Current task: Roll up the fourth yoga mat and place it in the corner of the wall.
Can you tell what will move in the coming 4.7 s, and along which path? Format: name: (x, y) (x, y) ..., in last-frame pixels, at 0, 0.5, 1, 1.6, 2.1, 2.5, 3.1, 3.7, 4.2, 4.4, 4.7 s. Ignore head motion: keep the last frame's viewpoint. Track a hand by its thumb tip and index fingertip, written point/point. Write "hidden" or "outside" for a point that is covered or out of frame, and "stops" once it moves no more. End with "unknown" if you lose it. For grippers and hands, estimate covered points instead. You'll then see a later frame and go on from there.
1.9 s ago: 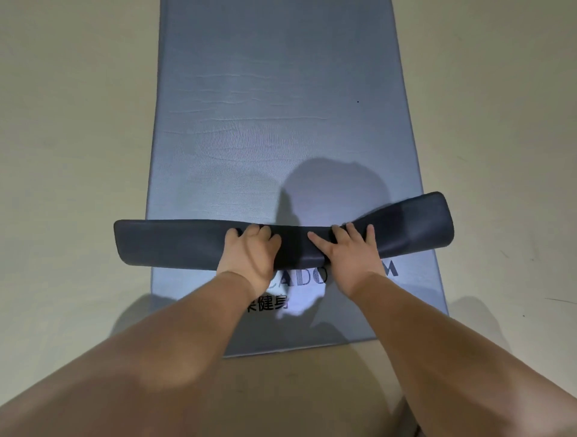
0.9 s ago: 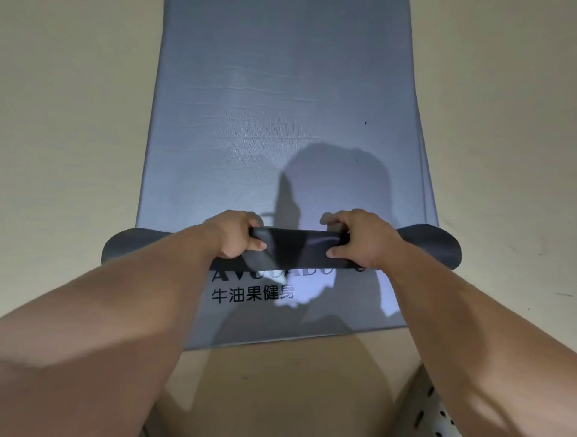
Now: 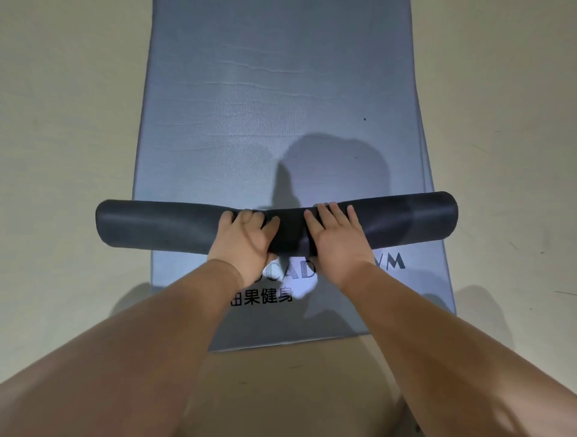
grey yoga mat with black underside: (280, 153) (283, 141) (285, 147) (282, 122) (285, 96) (286, 89) (289, 116) (287, 116) (292, 92) (293, 83) (293, 74)
left hand: (276, 249)/(275, 213) (280, 250)/(273, 203) (301, 287)/(270, 224) (302, 232)/(280, 159) (292, 228)/(277, 159) (292, 212)/(280, 142) (289, 265)/(268, 204) (309, 232)/(283, 162) (300, 223)/(277, 155) (298, 211)/(280, 128) (297, 189)/(284, 102)
right hand: (313, 248)/(309, 204) (327, 230)/(313, 209) (322, 241)/(310, 224) (299, 246)/(321, 187) (303, 205)/(313, 133) (311, 182)/(297, 132) (311, 224)/(296, 182) (311, 240)/(322, 180) (305, 228)/(333, 142) (308, 201)/(330, 118) (310, 190)/(323, 117)

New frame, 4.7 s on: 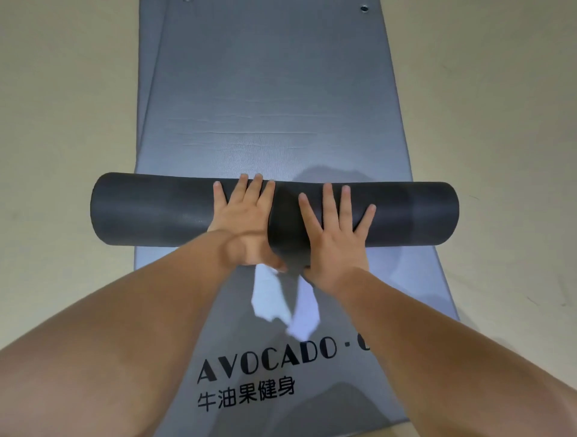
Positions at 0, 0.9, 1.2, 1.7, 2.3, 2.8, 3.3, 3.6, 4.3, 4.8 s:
grey yoga mat with black underside: (274, 151) (276, 149) (282, 214) (284, 209) (287, 175) (284, 153) (289, 177) (282, 241) (280, 231) (283, 200)
left hand: (288, 266)/(267, 176) (293, 275)/(274, 197) (289, 362)/(288, 277) (319, 341)/(293, 240) (307, 288)/(288, 214) (289, 230)/(295, 154) (277, 242)/(302, 191) (281, 318)/(302, 271) (288, 312)/(299, 209) (286, 270)/(283, 191)
right hand: (303, 263)/(308, 191) (311, 246)/(304, 193) (327, 322)/(314, 275) (322, 336)/(332, 273) (295, 250)/(320, 181) (313, 227)/(312, 152) (316, 250)/(309, 192) (335, 328)/(306, 272) (324, 328)/(337, 252) (312, 262)/(332, 171)

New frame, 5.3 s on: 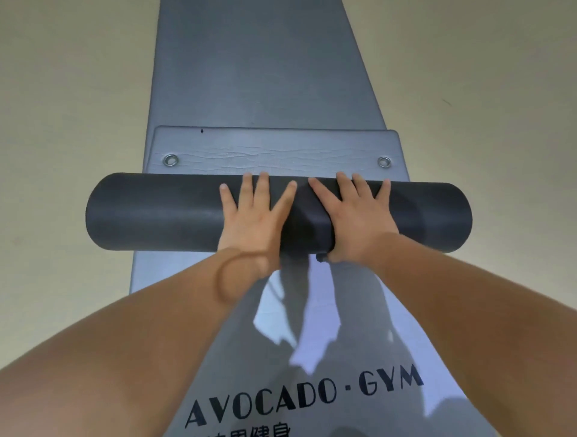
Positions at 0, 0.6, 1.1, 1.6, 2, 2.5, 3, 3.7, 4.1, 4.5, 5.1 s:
grey yoga mat with black underside: (279, 200) (282, 226) (271, 318) (277, 293) (287, 273) (294, 238) (272, 276) (284, 298) (274, 223) hidden hidden
left hand: (281, 254)/(290, 177) (274, 272)/(286, 212) (249, 368)/(277, 286) (284, 352)/(298, 239) (286, 346)/(290, 252) (289, 286)/(311, 194) (254, 288)/(223, 236) (279, 266)/(254, 269) (273, 205)/(233, 202) unknown
right hand: (317, 256)/(316, 173) (318, 285)/(312, 208) (306, 391)/(297, 295) (297, 376)/(317, 300) (311, 330)/(329, 235) (323, 290)/(321, 199) (279, 330)/(306, 241) (275, 300)/(293, 257) (281, 264)/(304, 199) unknown

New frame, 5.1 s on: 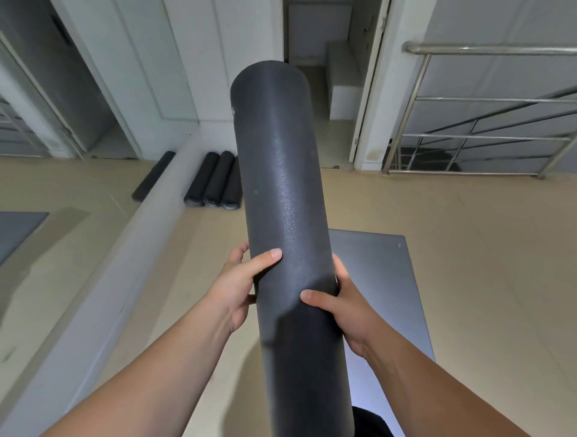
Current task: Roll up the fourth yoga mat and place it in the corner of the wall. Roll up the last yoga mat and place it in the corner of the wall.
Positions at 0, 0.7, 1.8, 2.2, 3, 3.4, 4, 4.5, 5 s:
grey yoga mat with black underside: (293, 257) (188, 134) (184, 214) (191, 234) (175, 231) (174, 228) (174, 210) (174, 210) hidden
left hand: (282, 255)/(266, 242) (178, 118)/(170, 125) (179, 211)/(179, 215) (185, 233)/(187, 236) (169, 230)/(168, 231) (173, 228)/(164, 230) (185, 166)/(179, 167) (202, 144)/(203, 142) (254, 210)/(269, 198)
right hand: (301, 300)/(310, 258) (189, 142)/(202, 128) (180, 218)/(191, 214) (184, 238)/(197, 234) (166, 235)/(186, 231) (177, 232)/(194, 232) (203, 174)/(218, 175) (208, 153)/(232, 148) (244, 239)/(282, 247)

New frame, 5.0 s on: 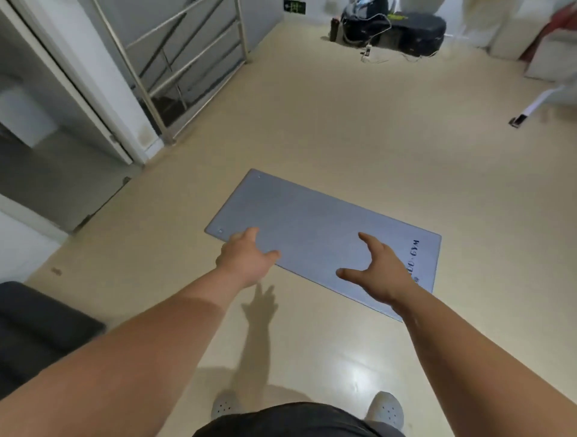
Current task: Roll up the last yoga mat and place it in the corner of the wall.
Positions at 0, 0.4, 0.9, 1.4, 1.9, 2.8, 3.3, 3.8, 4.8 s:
grey yoga mat with black underside: (325, 239) (325, 239) (325, 239) (325, 239) (325, 239) (325, 239) (354, 265) (341, 260) (341, 263)
left hand: (279, 249)/(255, 228) (438, 234)/(404, 216) (482, 159)/(447, 154) (479, 173)/(449, 178) (445, 245)/(423, 251) (435, 292)/(411, 280) (434, 282)/(418, 276) (406, 273)/(404, 274) (413, 283)/(400, 275)
right hand: (337, 270)/(360, 230) (503, 243)/(510, 212) (526, 162)/(519, 140) (504, 159)/(483, 152) (453, 231)/(436, 224) (434, 266)/(412, 261) (430, 260)/(421, 258) (420, 255)/(408, 252) (413, 262)/(402, 257)

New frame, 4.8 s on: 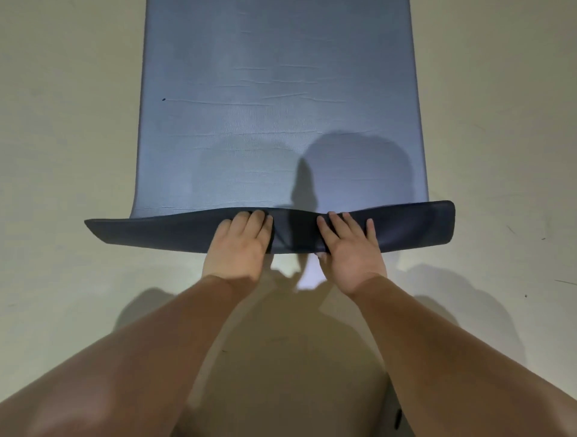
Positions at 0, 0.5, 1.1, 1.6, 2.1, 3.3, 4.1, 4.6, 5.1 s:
grey yoga mat with black underside: (280, 140) (282, 135) (281, 148) (282, 148) (279, 141) (280, 121) (280, 101) (281, 129) (281, 121)
left hand: (252, 258)/(258, 221) (259, 238)/(263, 232) (252, 227)/(250, 209) (268, 258)/(272, 213) (286, 252)/(272, 200) (293, 226)/(271, 143) (292, 204)/(273, 124) (280, 272)/(261, 194) (293, 231)/(275, 150)
right hand: (321, 246)/(321, 214) (326, 240)/(314, 216) (332, 227)/(326, 233) (321, 229)/(319, 202) (317, 230)/(314, 199) (308, 245)/(328, 186) (319, 186)/(316, 149) (329, 243)/(310, 217) (297, 240)/(315, 178)

